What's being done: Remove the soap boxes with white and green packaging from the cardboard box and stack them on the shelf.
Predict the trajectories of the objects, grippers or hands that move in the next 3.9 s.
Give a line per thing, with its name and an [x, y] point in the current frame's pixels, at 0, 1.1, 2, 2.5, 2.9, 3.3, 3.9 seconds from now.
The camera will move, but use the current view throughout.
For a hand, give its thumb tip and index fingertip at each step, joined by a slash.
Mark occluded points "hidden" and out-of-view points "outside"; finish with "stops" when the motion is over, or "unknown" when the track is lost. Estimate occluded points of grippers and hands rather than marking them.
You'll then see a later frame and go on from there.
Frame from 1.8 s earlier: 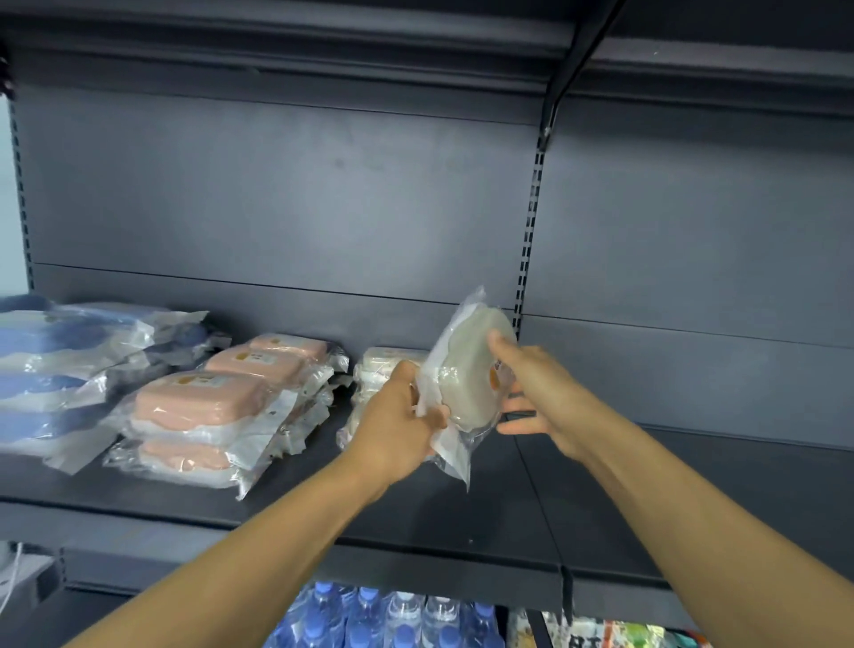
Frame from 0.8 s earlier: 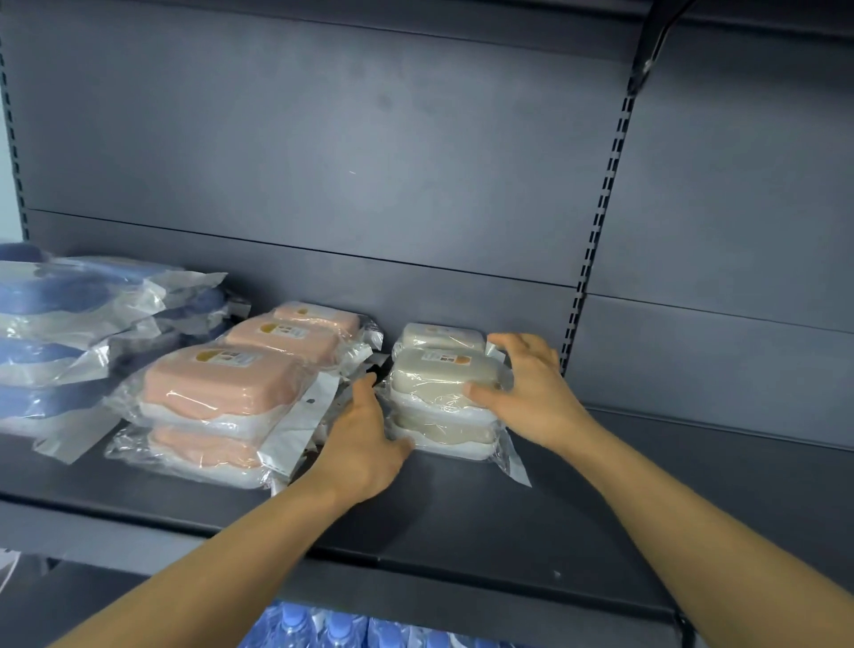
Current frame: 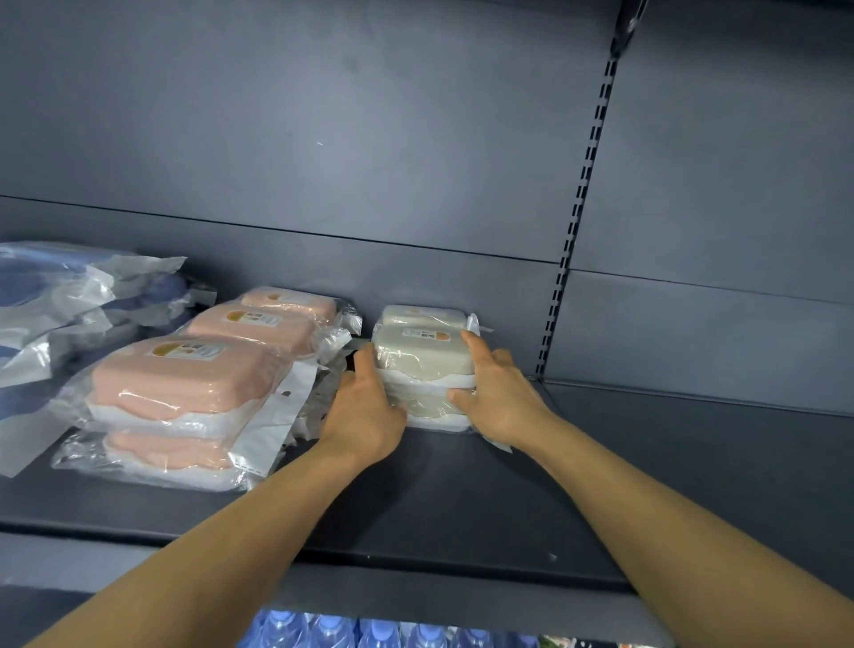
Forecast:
left hand: [400, 409]/[373, 346] outside outside outside outside outside outside
right hand: [446, 386]/[464, 322] outside outside outside outside outside outside

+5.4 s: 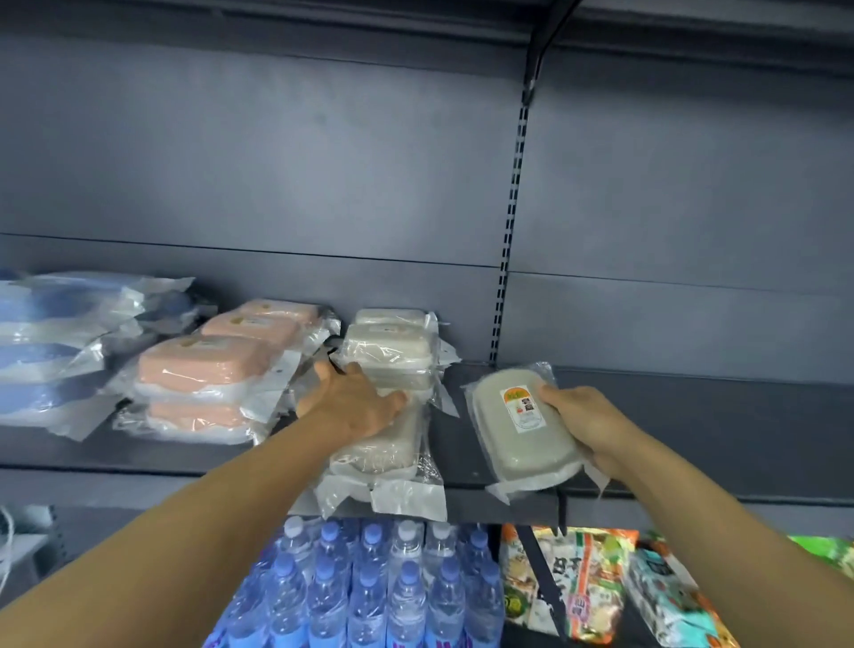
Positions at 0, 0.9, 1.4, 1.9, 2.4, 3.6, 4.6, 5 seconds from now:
white soap box in plastic wrap: [523, 425] [522, 425] [461, 364] [376, 377] stops
white soap box in plastic wrap: [380, 438] [381, 436] [386, 415] [388, 429] [386, 422] stops
left hand: [398, 392]/[351, 368] [391, 465]/[403, 392] [377, 435]/[338, 370] [374, 429]/[313, 358] [372, 411]/[338, 347] outside/[560, 579] outside outside
right hand: [533, 388]/[527, 411] [512, 451]/[533, 394] [465, 400]/[463, 334] [382, 391]/[377, 342] [414, 402]/[403, 343] outside/[614, 580] outside outside

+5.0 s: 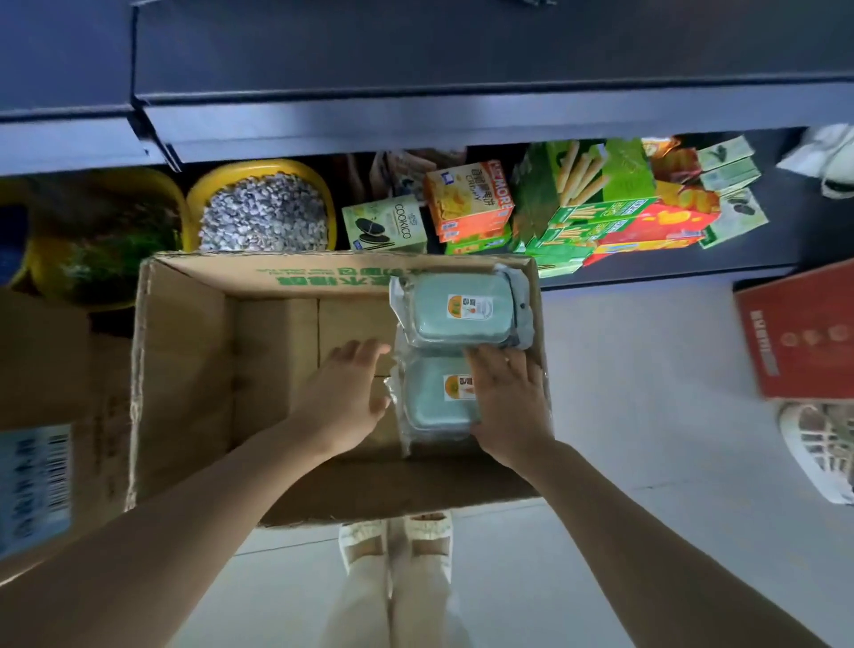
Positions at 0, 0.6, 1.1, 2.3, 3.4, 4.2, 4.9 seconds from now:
green soap box in plastic wrap: [444, 391] [565, 308] [601, 279] hidden hidden hidden hidden
left hand: [394, 392]/[392, 336] [453, 337]/[463, 263] [457, 348]/[456, 254] unknown
right hand: [472, 414]/[468, 339] [574, 353]/[597, 280] [593, 327]/[632, 253] unknown

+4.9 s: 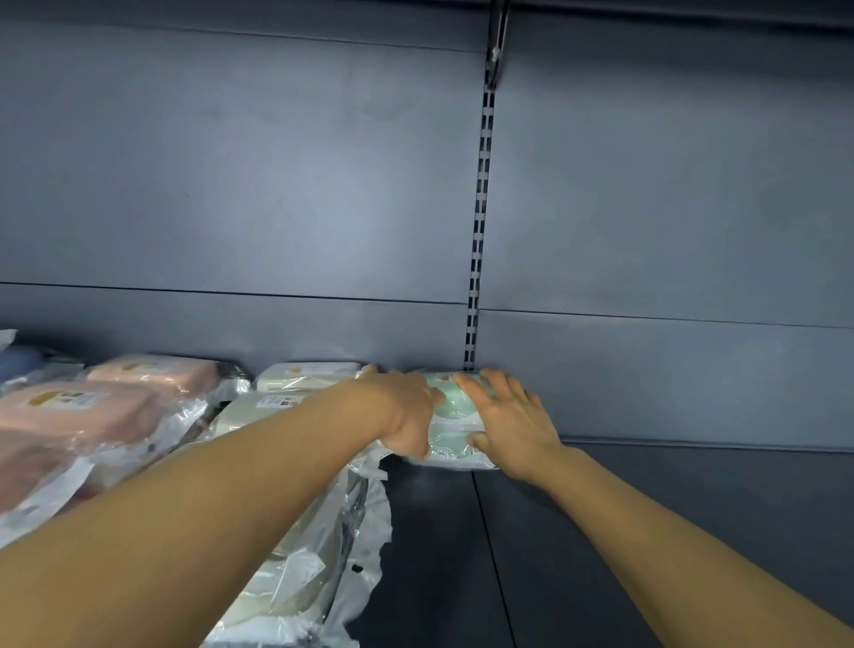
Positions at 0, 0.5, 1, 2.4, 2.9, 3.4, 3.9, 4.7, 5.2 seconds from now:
green soap box in plastic wrap: [451, 399] [456, 399] [479, 396] hidden hidden hidden hidden [449, 392] [449, 392]
green soap box in plastic wrap: [454, 446] [456, 446] [487, 450] hidden hidden hidden hidden [475, 470] [475, 470]
left hand: [425, 445]/[444, 393] [424, 469]/[444, 404] [490, 438]/[486, 374] unknown
right hand: [466, 432]/[456, 367] [468, 430]/[482, 365] [570, 464]/[572, 403] unknown

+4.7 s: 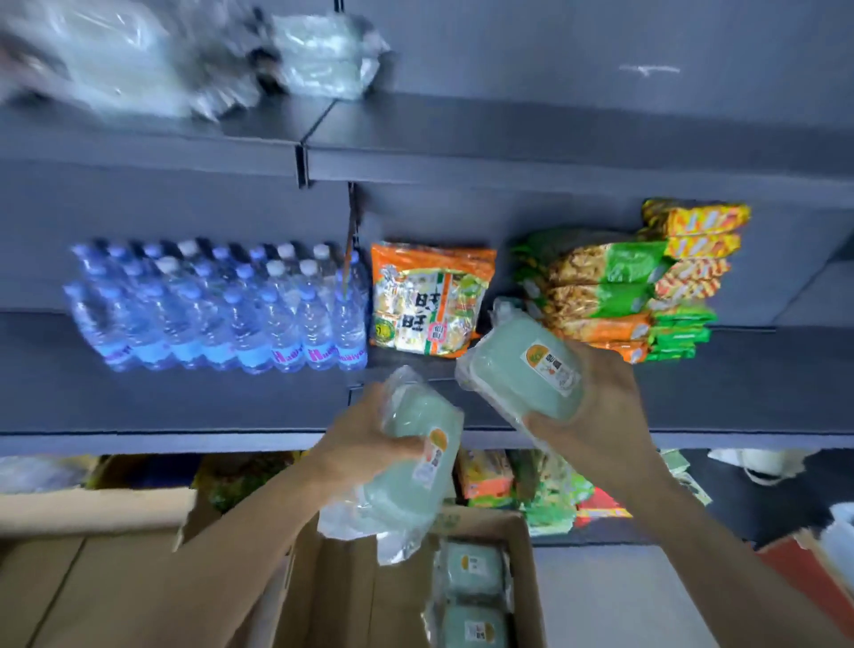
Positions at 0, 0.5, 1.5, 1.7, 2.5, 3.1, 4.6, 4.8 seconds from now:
green soap box in plastic wrap: [526, 370] [464, 96] [291, 54] [291, 62] [289, 56] [290, 59] hidden hidden
green soap box in plastic wrap: [411, 454] [278, 204] outside outside outside [295, 15] hidden hidden
left hand: [440, 452]/[415, 407] [283, 169]/[226, 118] outside outside outside [262, 37]/outside [435, 473]/[427, 446] [420, 543]/[415, 515]
right hand: [527, 417]/[560, 347] [467, 169]/[513, 57] [314, 89]/[316, 43] [324, 87]/[321, 54] outside [316, 57]/outside [493, 499]/[491, 460] [507, 567]/[498, 541]

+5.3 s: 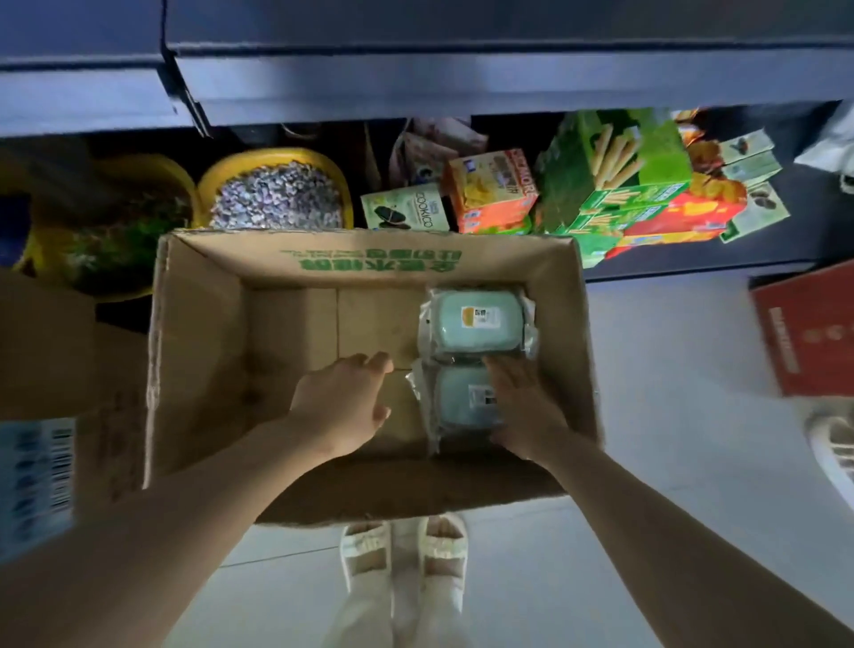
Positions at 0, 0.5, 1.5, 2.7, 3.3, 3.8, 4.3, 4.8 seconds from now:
green soap box in plastic wrap: [472, 398] [480, 373] [359, 362] hidden hidden hidden hidden hidden
left hand: [397, 398]/[396, 353] [410, 368]/[391, 324] [358, 342]/[349, 328] unknown
right hand: [491, 427]/[488, 347] [481, 417]/[510, 339] [483, 352]/[489, 281] unknown

